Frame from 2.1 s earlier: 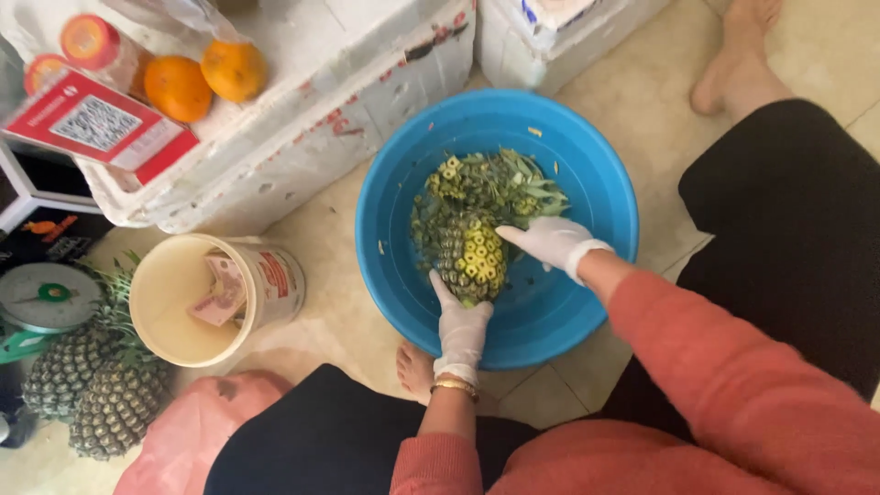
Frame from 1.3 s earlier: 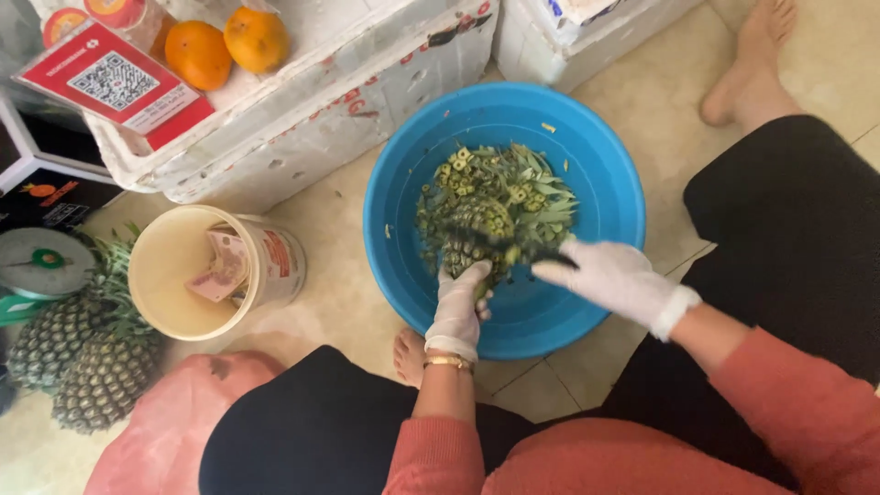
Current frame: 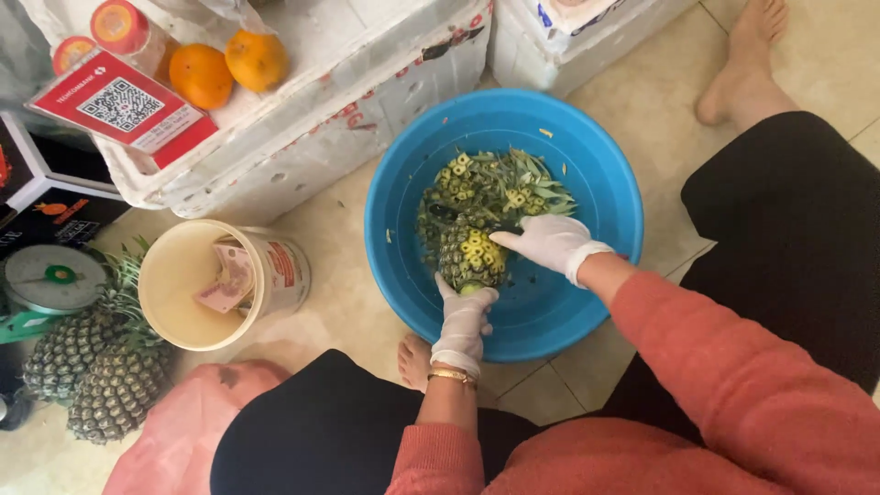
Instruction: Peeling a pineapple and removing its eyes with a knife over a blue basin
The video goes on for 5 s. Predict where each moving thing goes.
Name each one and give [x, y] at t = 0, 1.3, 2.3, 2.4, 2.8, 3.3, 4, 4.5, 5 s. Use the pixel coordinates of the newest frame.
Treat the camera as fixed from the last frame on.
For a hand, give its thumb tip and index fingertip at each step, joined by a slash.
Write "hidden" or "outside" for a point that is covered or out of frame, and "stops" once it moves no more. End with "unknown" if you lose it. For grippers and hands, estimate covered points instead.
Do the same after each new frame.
partly peeled pineapple: [472, 254] [479, 244] [484, 256] [479, 259] [476, 268] [481, 273] [480, 254] [469, 245] [475, 255]
black-bladed knife with red handle: [500, 226] [544, 273] [540, 274] [524, 260] [513, 257] [517, 243] [538, 237] [541, 279] [502, 218]
left hand: [494, 298]/[440, 280] [494, 297]/[437, 260] [491, 304]/[438, 266] [492, 305]/[437, 267] [497, 309]/[440, 271] [496, 313]/[440, 270] [488, 279]/[461, 285] [490, 286]/[439, 276] [497, 292]/[440, 277]
right hand: [490, 235]/[524, 231] [543, 278]/[576, 280] [539, 286]/[573, 285] [523, 273]/[556, 269] [506, 260]/[542, 259] [508, 243]/[544, 262] [535, 238]/[548, 281] [540, 292]/[577, 291] [501, 226]/[539, 246]

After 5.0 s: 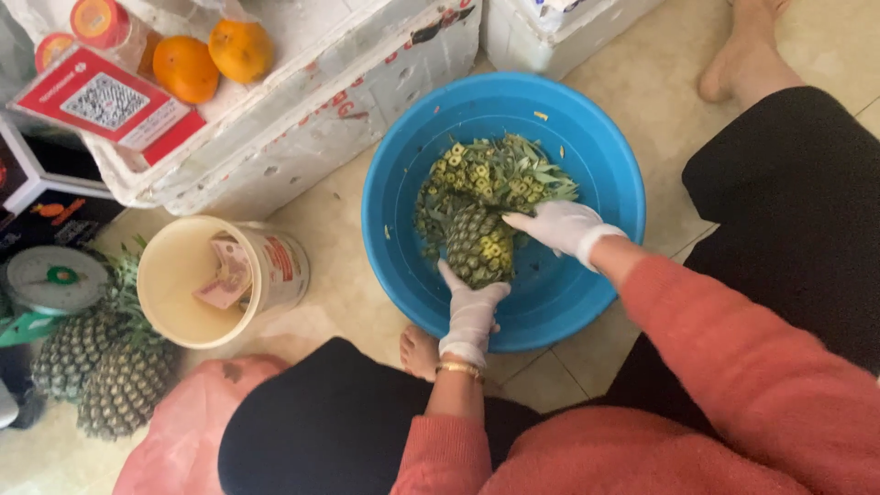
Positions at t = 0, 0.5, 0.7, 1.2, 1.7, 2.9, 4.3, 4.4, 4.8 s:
partly peeled pineapple: [478, 247] [476, 247] [475, 256] [477, 254] [478, 252] [471, 238] stops
black-bladed knife with red handle: [506, 210] [540, 261] [512, 230] [517, 224] [508, 218] [519, 252] [533, 256] [519, 246] [529, 209]
left hand: [501, 285]/[443, 270] [496, 284]/[443, 273] [498, 285]/[441, 273] [501, 288]/[444, 272] [499, 290]/[443, 273] [491, 275]/[443, 275] [482, 263]/[442, 268] stops
right hand: [504, 218]/[543, 238] [542, 273]/[576, 273] [505, 236]/[537, 236] [501, 229]/[535, 233] [508, 221]/[543, 254] [518, 266]/[551, 259] [533, 266]/[565, 261] [521, 257]/[552, 255] [520, 204]/[542, 243]

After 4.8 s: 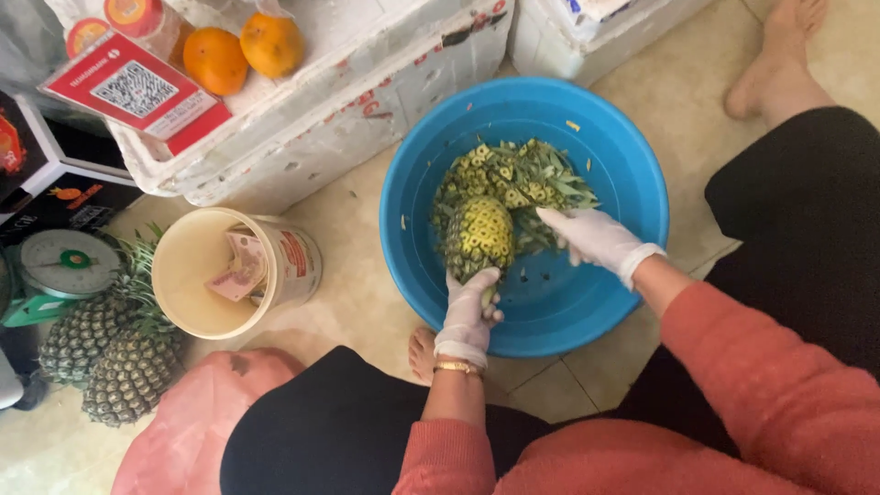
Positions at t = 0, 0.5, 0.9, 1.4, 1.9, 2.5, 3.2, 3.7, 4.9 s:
partly peeled pineapple: [480, 239] [481, 244] [478, 248] [478, 251] [482, 253] stops
black-bladed knife with red handle: [545, 217] [551, 283] [519, 242] [543, 270] [541, 251] [520, 231] [521, 231] [529, 247] [528, 233]
left hand: [496, 269]/[449, 269] [495, 290]/[433, 258] [505, 286]/[441, 259] [497, 290]/[436, 263] [497, 294]/[440, 264] [500, 301]/[440, 265] [500, 303]/[443, 268] [489, 293]/[437, 275] [493, 293]/[441, 273]
right hand: [536, 212]/[555, 252] [559, 297]/[593, 293] [515, 260]/[548, 255] [542, 283]/[574, 275] [531, 262]/[567, 258] [513, 230]/[548, 252] [520, 231]/[561, 265] [538, 253]/[562, 283] [527, 226]/[548, 265]

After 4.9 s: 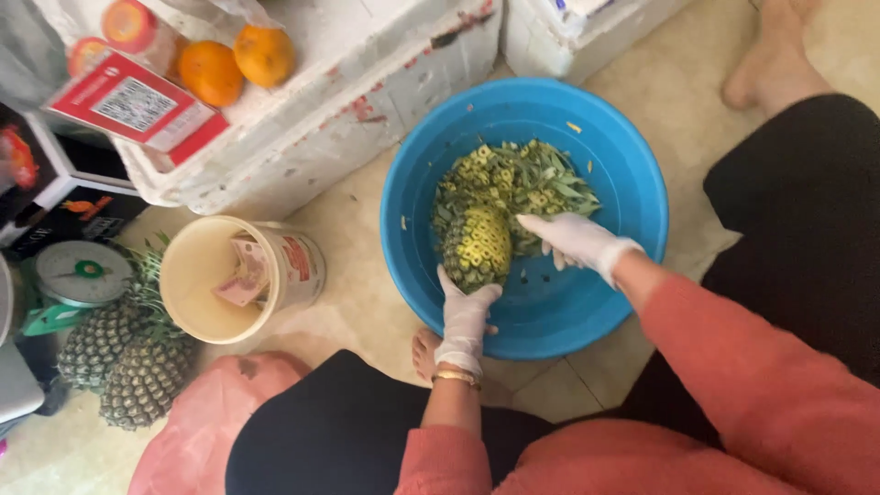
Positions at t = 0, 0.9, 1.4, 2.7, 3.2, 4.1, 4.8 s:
black-bladed knife with red handle: [525, 220] [548, 267] [509, 208] [518, 224] [516, 214] [544, 271] [524, 223]
left hand: [494, 282]/[441, 264] [492, 273]/[441, 273] [501, 280]/[444, 273] [502, 285]/[449, 278] [500, 290]/[447, 276] [489, 277]/[479, 274] [502, 277]/[458, 274]
right hand: [524, 212]/[547, 251] [552, 280]/[583, 272] [501, 217]/[534, 227] [505, 231]/[540, 237] [509, 218]/[543, 228] [550, 282]/[585, 289] [517, 229]/[552, 239]

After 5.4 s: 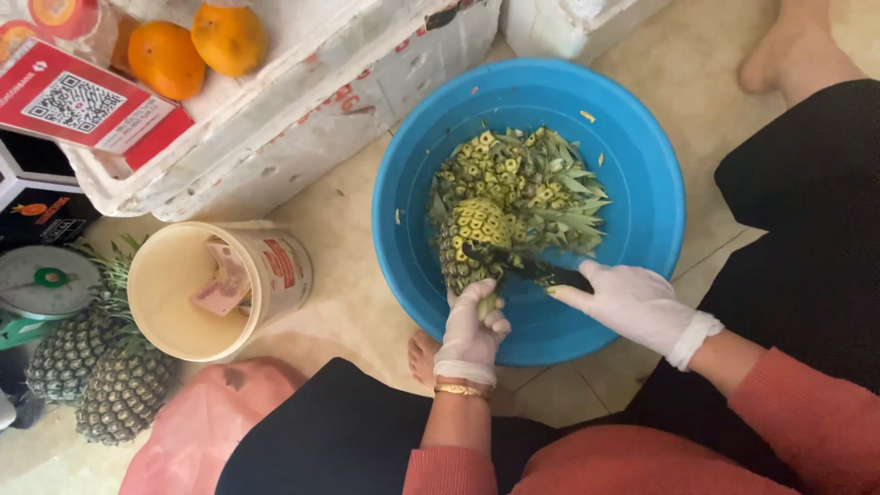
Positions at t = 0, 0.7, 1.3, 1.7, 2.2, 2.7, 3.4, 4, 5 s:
black-bladed knife with red handle: [545, 269] [540, 260] [554, 242] [549, 277] [520, 253] [506, 227] [489, 205] [502, 217] [545, 270]
left hand: [490, 280]/[463, 278] [485, 278]/[479, 286] [491, 284]/[432, 263] [483, 292]/[423, 257] [488, 284]/[426, 265] [490, 290]/[426, 270] [484, 295]/[427, 270] [487, 298]/[430, 270] [487, 275]/[430, 258]
right hand: [554, 280]/[585, 278] [547, 273]/[585, 268] [557, 262]/[586, 273] [555, 294]/[593, 289] [512, 258]/[544, 266] [496, 239]/[532, 234] [484, 210]/[519, 246] [495, 217]/[531, 252] [545, 286]/[579, 271]

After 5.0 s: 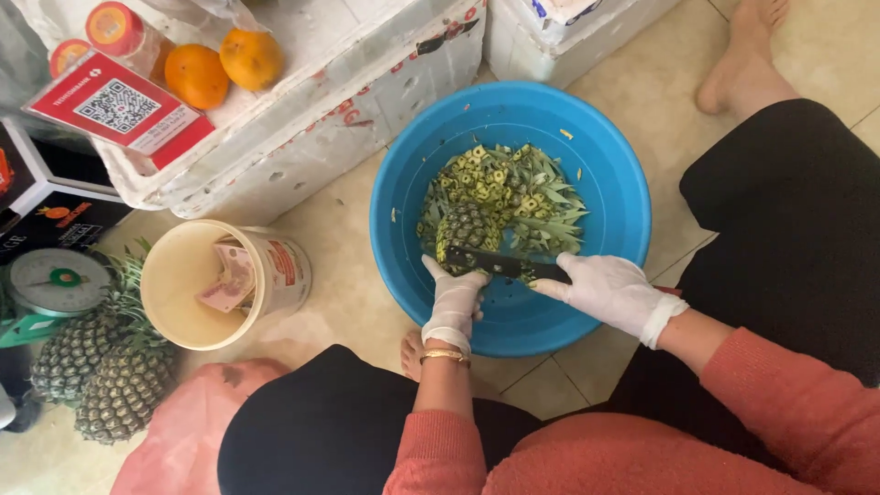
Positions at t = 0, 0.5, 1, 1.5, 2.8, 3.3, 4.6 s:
black-bladed knife with red handle: [533, 269] [494, 224] [499, 228] [506, 226] [537, 267] [496, 231] [537, 216]
left hand: [481, 278]/[428, 264] [482, 278]/[429, 265] [483, 282]/[432, 267] [483, 283]/[431, 266] [471, 282]/[415, 250] [478, 281]/[424, 253] [476, 286]/[424, 252]
right hand: [533, 282]/[566, 272] [491, 230]/[523, 251] [484, 232]/[518, 236] [498, 223]/[529, 227] [536, 279]/[573, 281] [489, 236]/[521, 240] [521, 203]/[537, 250]

